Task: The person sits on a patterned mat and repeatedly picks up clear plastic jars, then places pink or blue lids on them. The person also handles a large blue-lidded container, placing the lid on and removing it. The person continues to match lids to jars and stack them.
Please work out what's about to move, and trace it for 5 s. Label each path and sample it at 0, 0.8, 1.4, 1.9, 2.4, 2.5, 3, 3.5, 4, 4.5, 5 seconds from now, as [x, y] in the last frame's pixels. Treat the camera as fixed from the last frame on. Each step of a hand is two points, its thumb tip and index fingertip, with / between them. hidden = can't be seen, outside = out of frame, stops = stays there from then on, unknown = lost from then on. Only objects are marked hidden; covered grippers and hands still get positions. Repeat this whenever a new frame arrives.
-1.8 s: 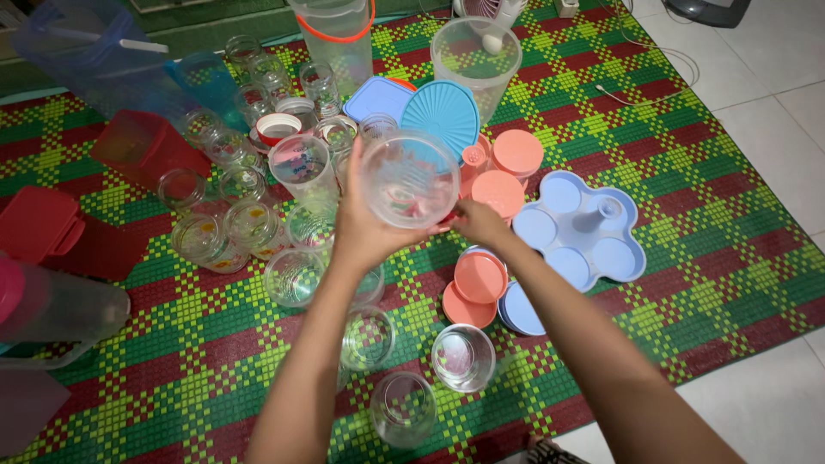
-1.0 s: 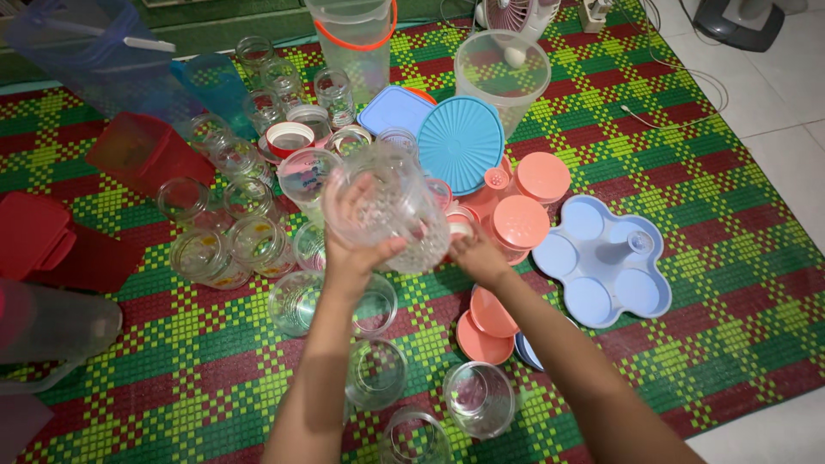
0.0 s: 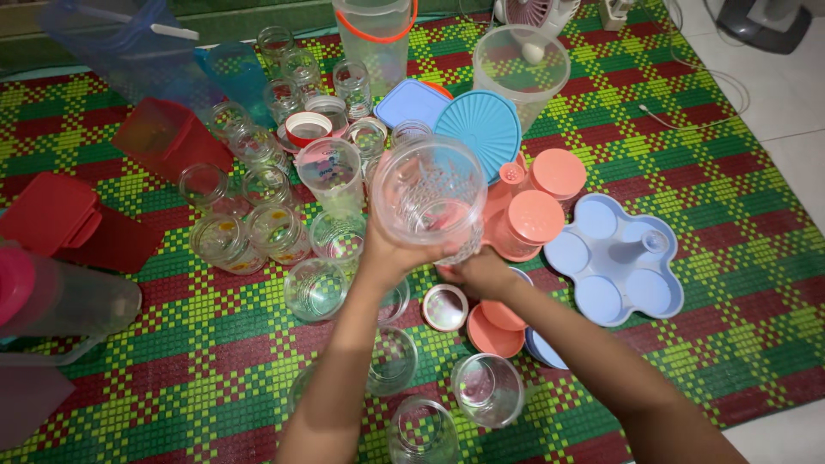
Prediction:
clear textured plastic jar: [429, 197] [440, 221] [417, 221] [403, 220] [435, 228] [435, 228] [456, 228] [452, 237] [452, 253] [456, 239] [454, 217]
round pink screw lid: hidden [431, 300] [571, 150] [565, 155] [574, 157] [582, 152] [507, 188] [476, 220] [470, 241] [473, 224] [462, 182]
small red-rimmed lid: [450, 269] [450, 297] [450, 326] stops
left hand: [453, 253]/[389, 155] [456, 269]/[414, 172] [435, 253]/[391, 168] [414, 248]/[367, 169] [456, 280]/[408, 171] [454, 275]/[403, 171] [479, 280]/[418, 174] [491, 266]/[430, 178] [479, 291]/[440, 193] [483, 288]/[454, 185] [480, 224]/[420, 192]
right hand: [452, 279]/[456, 276] [425, 327]/[429, 266] [647, 144]/[556, 113] [642, 124]/[563, 100] [643, 144]/[574, 117] [645, 144]/[578, 120] [499, 240]/[497, 150] [463, 272]/[450, 199] [464, 301]/[438, 226] [454, 275]/[431, 197] [424, 187]/[459, 148]

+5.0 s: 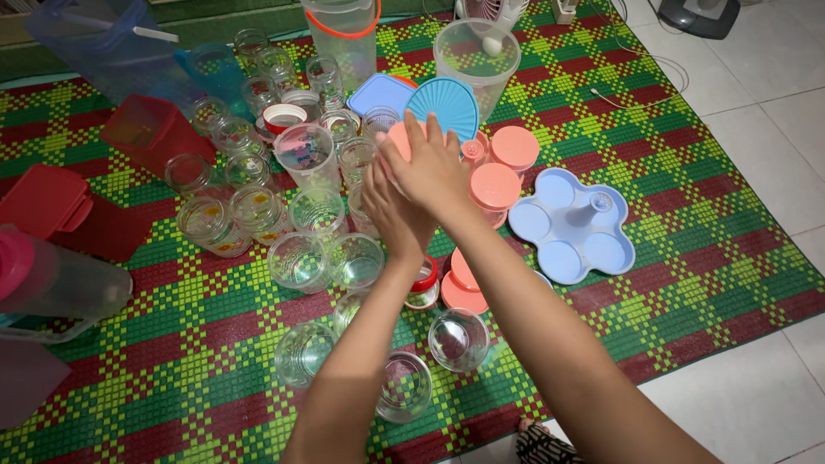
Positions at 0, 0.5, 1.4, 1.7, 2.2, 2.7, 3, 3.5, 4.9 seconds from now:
clear textured plastic jar: [410, 174] [408, 194] [400, 177] [408, 129] [391, 182] [390, 200] [398, 172] [413, 178] [426, 187]
round pink screw lid: [415, 144] [419, 173] [410, 150] [411, 96] [399, 151] [400, 177] [406, 144] [422, 141] [438, 145]
left hand: [434, 181]/[378, 151] [435, 229]/[398, 140] [430, 221]/[396, 122] [453, 168]/[382, 79] [411, 219]/[379, 118] [406, 255]/[395, 135] [429, 209]/[370, 117] [435, 206]/[383, 147] [372, 199]/[358, 128]
right hand: [381, 148]/[412, 116] [408, 197]/[381, 114] [399, 212]/[364, 118] [394, 160]/[370, 70] [396, 212]/[378, 121] [394, 255]/[370, 146] [393, 194]/[385, 105] [405, 176]/[412, 109] [438, 198]/[415, 116]

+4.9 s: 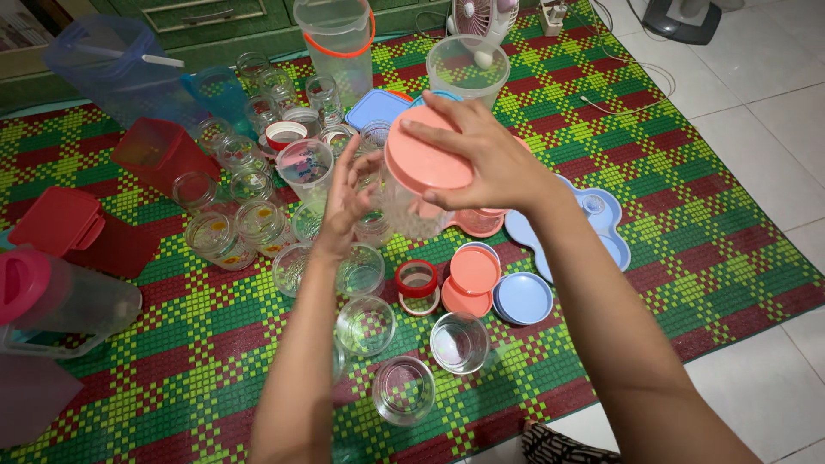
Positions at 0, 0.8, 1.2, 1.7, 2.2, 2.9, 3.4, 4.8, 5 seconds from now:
clear textured plastic jar: [419, 191] [400, 172] [429, 188] [401, 180] [409, 178] [412, 208] [393, 203] [449, 179] [445, 190]
round pink screw lid: [429, 151] [398, 143] [428, 150] [409, 155] [409, 145] [415, 162] [398, 161] [469, 143] [457, 171]
left hand: [369, 204]/[354, 138] [416, 173]/[357, 161] [415, 205]/[369, 144] [434, 201]/[369, 139] [444, 188]/[374, 162] [419, 243]/[400, 149] [405, 244]/[385, 136] [408, 222]/[409, 212] [411, 219]/[410, 211]
right hand: [430, 201]/[406, 124] [361, 173]/[381, 106] [416, 194]/[402, 131] [386, 209]/[375, 121] [381, 178]/[393, 118] [409, 215]/[377, 133] [392, 215]/[363, 132] [457, 159]/[471, 114] [452, 194]/[461, 156]

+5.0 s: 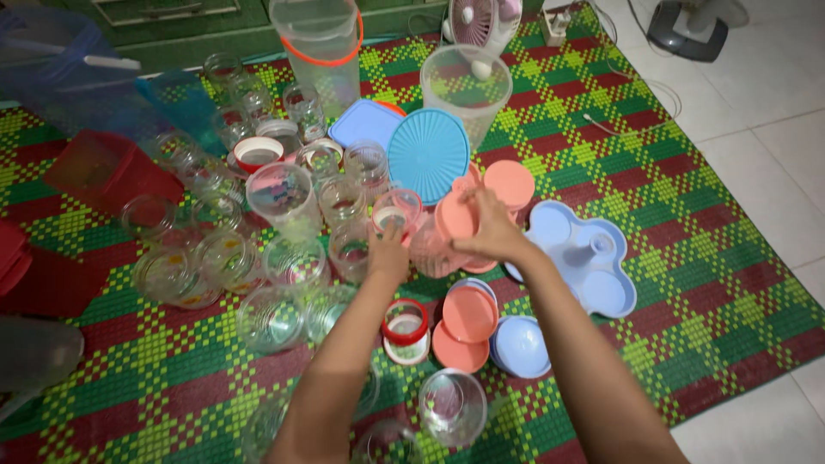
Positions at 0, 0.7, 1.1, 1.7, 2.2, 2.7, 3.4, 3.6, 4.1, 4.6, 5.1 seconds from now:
clear textured plastic jar: [446, 240] [428, 234] [424, 237] [434, 254] [434, 254] [434, 254] [434, 254] [434, 254] [434, 254] [434, 254] hidden
round pink screw lid: [460, 217] [430, 221] [428, 219] [435, 233] [435, 233] [435, 233] [435, 233] [435, 233] [435, 233] [435, 233] hidden
clear textured plastic jar: [335, 314] [335, 314] [335, 314] [348, 308] [400, 163] [376, 279] [393, 239] [386, 263] [377, 280] [386, 274] [386, 257]
round pink screw lid: [469, 312] [469, 312] [469, 312] [469, 312] [469, 312] [469, 312] [470, 313] [469, 309] [463, 236] [474, 177] [406, 219]
left hand: [404, 256]/[403, 246] [406, 225]/[399, 215] [387, 251]/[379, 236] [357, 320]/[359, 311] [437, 161]/[291, 85] [391, 334]/[372, 216] [373, 270]/[360, 196] [357, 292]/[373, 204] [358, 320]/[365, 215] [396, 324]/[363, 213] [414, 306]/[337, 205]
right hand: [454, 242]/[464, 197] [425, 250]/[432, 216] [412, 239]/[431, 212] [416, 299]/[409, 254] [445, 202]/[421, 142] [460, 300]/[460, 270] [439, 333]/[452, 276] [447, 335]/[455, 282] [495, 214]/[450, 210] [545, 193]/[469, 160] [420, 265]/[454, 217]

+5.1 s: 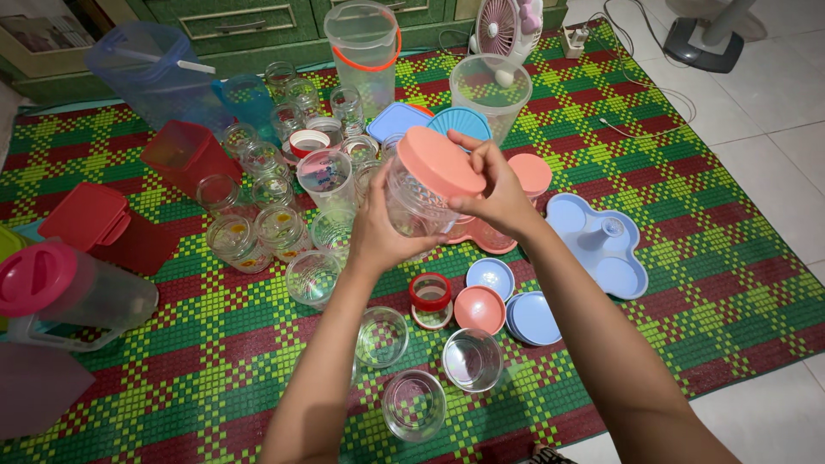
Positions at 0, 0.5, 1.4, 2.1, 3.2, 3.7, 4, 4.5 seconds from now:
clear textured plastic jar: [423, 200] [424, 221] [430, 249] [420, 235] [434, 220] [431, 197] [452, 215] [428, 217]
round pink screw lid: [441, 162] [440, 193] [454, 216] [443, 199] [464, 183] [451, 160] [493, 173] [460, 189]
left hand: [444, 239]/[388, 157] [437, 253]/[399, 167] [438, 274]/[432, 179] [424, 262]/[413, 169] [443, 250]/[417, 152] [464, 217]/[401, 179] [446, 241]/[401, 141] [449, 257]/[422, 156]
right hand: [450, 204]/[477, 170] [451, 243]/[469, 195] [441, 245]/[410, 183] [444, 233]/[442, 114] [433, 230]/[416, 154] [411, 188]/[426, 130] [466, 214]/[449, 151] [428, 236]/[429, 134]

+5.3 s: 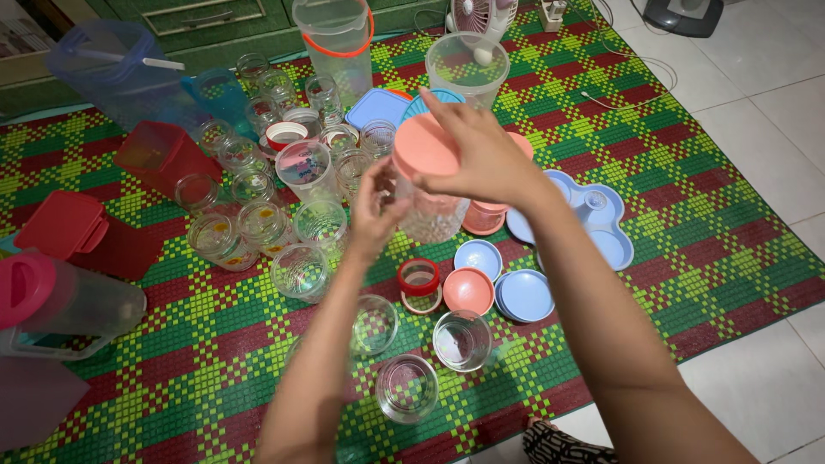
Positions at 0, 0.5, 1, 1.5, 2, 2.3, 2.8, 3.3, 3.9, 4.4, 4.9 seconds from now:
clear textured plastic jar: [431, 193] [402, 211] [397, 172] [423, 193] [396, 206] [399, 209] [403, 183] [412, 208] [398, 225] [401, 165] [424, 195]
round pink screw lid: [429, 148] [412, 166] [400, 132] [421, 149] [403, 163] [406, 167] [406, 147] [417, 161] [400, 180] [405, 126] [425, 151]
left hand: [413, 205]/[388, 152] [410, 248]/[390, 149] [443, 198]/[361, 143] [426, 218]/[385, 160] [399, 239]/[385, 143] [405, 245]/[388, 135] [450, 202]/[373, 163] [395, 234]/[383, 157] [387, 258]/[396, 172] [439, 196]/[365, 133] [409, 213]/[383, 159]
right hand: [423, 189]/[429, 89] [411, 221]/[389, 120] [381, 178]/[399, 88] [407, 184]/[422, 95] [404, 215]/[387, 107] [392, 218]/[390, 101] [377, 182]/[411, 97] [414, 199]/[414, 93] [390, 240]/[370, 147] [383, 166]/[416, 77] [413, 185]/[436, 95]

